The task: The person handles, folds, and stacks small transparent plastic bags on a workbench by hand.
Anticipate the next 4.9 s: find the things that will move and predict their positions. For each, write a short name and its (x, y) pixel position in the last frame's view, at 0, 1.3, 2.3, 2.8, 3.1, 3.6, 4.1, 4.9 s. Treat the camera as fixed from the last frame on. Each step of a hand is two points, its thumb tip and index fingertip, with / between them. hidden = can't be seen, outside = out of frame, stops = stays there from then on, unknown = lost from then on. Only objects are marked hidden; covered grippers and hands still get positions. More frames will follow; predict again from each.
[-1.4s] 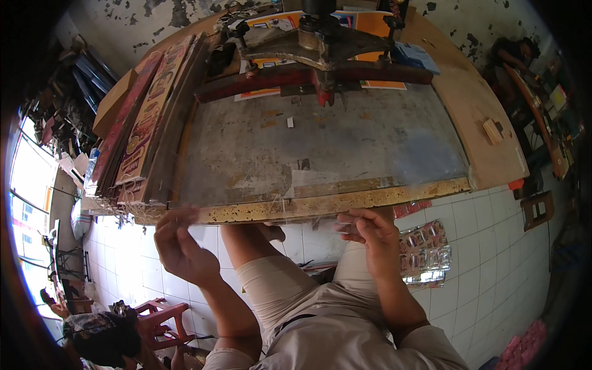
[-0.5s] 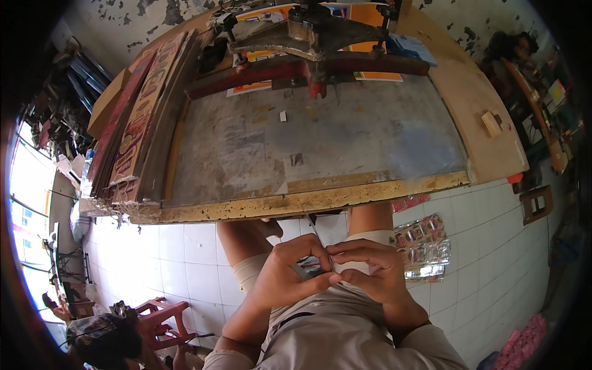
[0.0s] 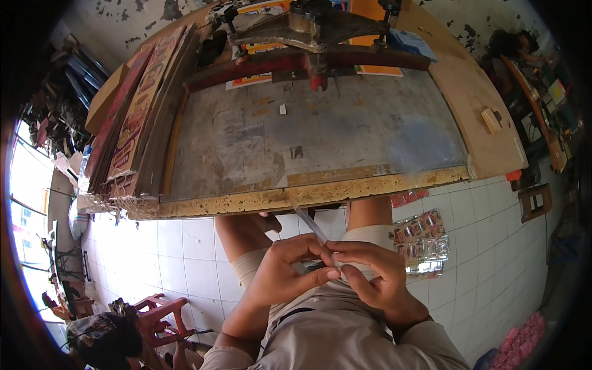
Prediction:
left hand: (334, 272)/(329, 263) (320, 261)/(319, 259) (326, 259)/(321, 256) (323, 258)/(319, 255) (321, 256)/(320, 255) (321, 257)/(319, 256) (319, 251)/(312, 247) (311, 243)/(313, 237)
right hand: (343, 270)/(337, 255) (332, 265)/(327, 244) (333, 268)/(325, 244) (332, 273)/(325, 247) (333, 272)/(326, 247) (333, 275)/(327, 248) (344, 248)/(328, 243) (348, 247)/(327, 241)

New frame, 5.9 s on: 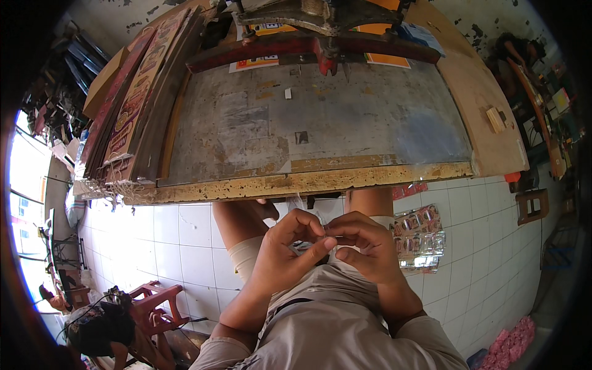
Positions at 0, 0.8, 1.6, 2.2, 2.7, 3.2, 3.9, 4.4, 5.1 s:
small transparent plastic bags: (314, 226) (315, 222) (320, 218) (322, 223) (250, 240) (317, 236) (262, 231) (295, 232) (331, 225)
small transparent plastic bag: hidden hidden hidden hidden (422, 198) (329, 236) (420, 152) (430, 138) (430, 138)
left hand: (331, 241)/(318, 232) (330, 241)/(319, 233) (327, 246)/(322, 242) (325, 253)/(320, 248) (224, 244)/(229, 247) (317, 252)/(320, 246) (214, 248)/(223, 246) (276, 255)/(268, 249) (333, 239)/(323, 200)
right hand: (335, 253)/(329, 231) (342, 243)/(332, 232) (341, 240)/(343, 220) (354, 231)/(350, 223) (453, 199)/(454, 186) (330, 257)/(330, 230) (457, 159)/(453, 149) (455, 165)/(467, 152) (347, 241)/(341, 225)

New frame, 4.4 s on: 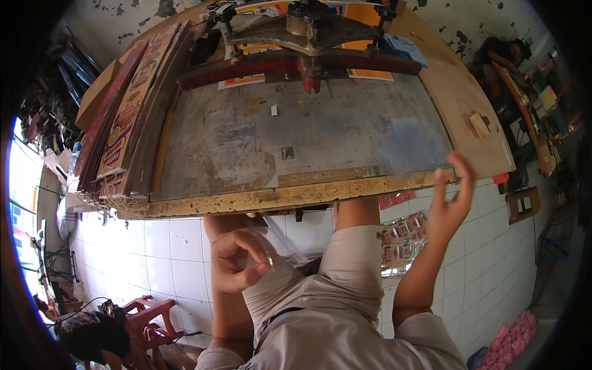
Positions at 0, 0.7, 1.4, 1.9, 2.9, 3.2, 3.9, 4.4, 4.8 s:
small transparent plastic bags: (282, 242) (316, 235) (305, 243) (252, 244) (312, 231) (408, 142) (409, 144) hidden hidden
small transparent plastic bags: hidden hidden hidden hidden (224, 171) (224, 171) (214, 165) (289, 231) (308, 246)
left hand: (266, 266)/(257, 260) (319, 248)/(308, 212) (284, 249)/(271, 206) (229, 251)/(222, 221) (308, 255)/(301, 224) (222, 195)/(212, 172) (216, 180)/(211, 178) (293, 237)/(287, 232) (302, 251)/(296, 237)
right hand: (436, 172)/(447, 158) (333, 250)/(326, 235) (369, 219)/(368, 208) (400, 227)/(406, 219) (334, 243)/(333, 227) (441, 154)/(446, 144) (378, 206)/(386, 192) (300, 253)/(299, 220) (314, 262)/(313, 232)

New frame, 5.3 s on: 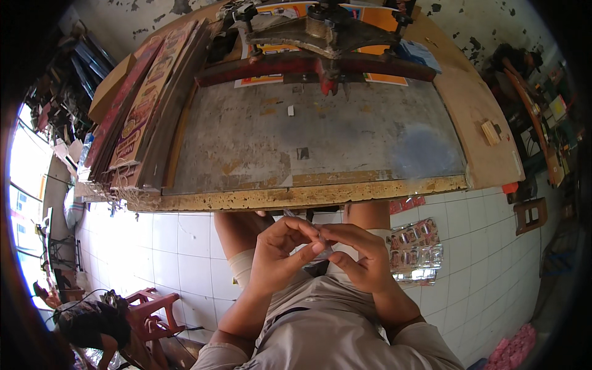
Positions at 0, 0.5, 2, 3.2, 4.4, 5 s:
small transparent plastic bags: (313, 240) (299, 223) (305, 224) (305, 225) (325, 243) (324, 242)

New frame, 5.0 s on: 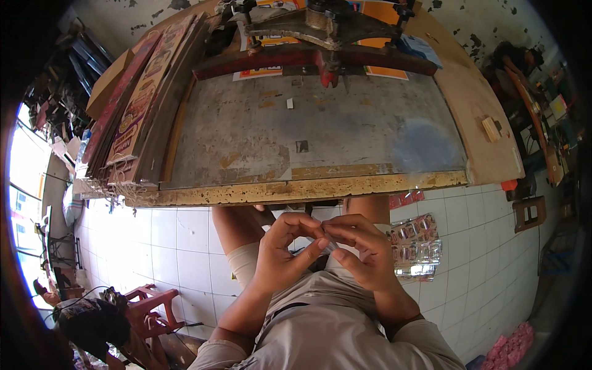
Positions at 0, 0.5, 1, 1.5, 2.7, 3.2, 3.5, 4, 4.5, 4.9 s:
small transparent plastic bags: (324, 237) (321, 236) (319, 234) (319, 234) (256, 235) (315, 238) (313, 231) (309, 228) (310, 227) (302, 250)
left hand: (323, 243)/(314, 223) (326, 242)/(314, 219) (322, 242)/(311, 218) (322, 241)/(310, 218) (242, 236)/(235, 205) (317, 251)/(313, 220) (322, 249)/(315, 220) (322, 246)/(315, 216) (320, 243)/(313, 215) (293, 251)/(280, 222)
right hand: (334, 251)/(328, 228) (336, 251)/(328, 228) (338, 247)/(325, 229) (335, 246)/(325, 227) (462, 204)/(466, 193) (321, 265)/(328, 236) (325, 263)/(329, 233) (327, 256)/(328, 231) (331, 244)/(326, 227) (401, 206)/(399, 195)

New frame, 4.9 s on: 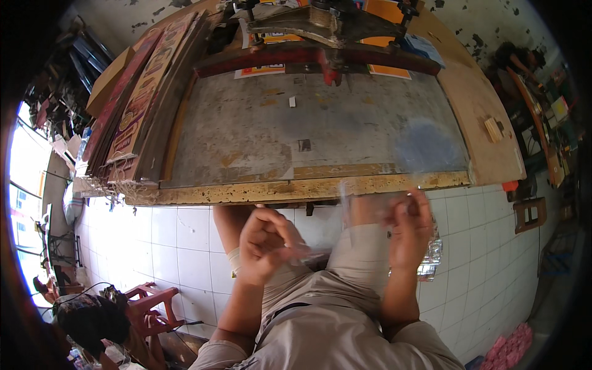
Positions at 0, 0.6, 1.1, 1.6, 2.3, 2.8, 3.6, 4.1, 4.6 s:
small transparent plastic bags: (303, 250) (323, 232) (314, 227) (310, 223) (315, 221) (225, 247) (339, 219) (430, 146) (429, 150)
left hand: (295, 251)/(281, 221) (319, 250)/(311, 220) (327, 249)/(318, 216) (327, 247)/(315, 214) (321, 251)/(304, 223) (205, 251)/(195, 207) (327, 254)/(320, 228) (245, 193)/(237, 181) (256, 200)/(249, 186)
right hand: (403, 206)/(401, 195) (343, 251)/(345, 231) (339, 251)/(333, 235) (331, 253)/(329, 233) (358, 232)/(353, 222) (451, 212)/(457, 197) (369, 233)/(372, 223) (470, 149)/(479, 141) (454, 189)/(472, 174)

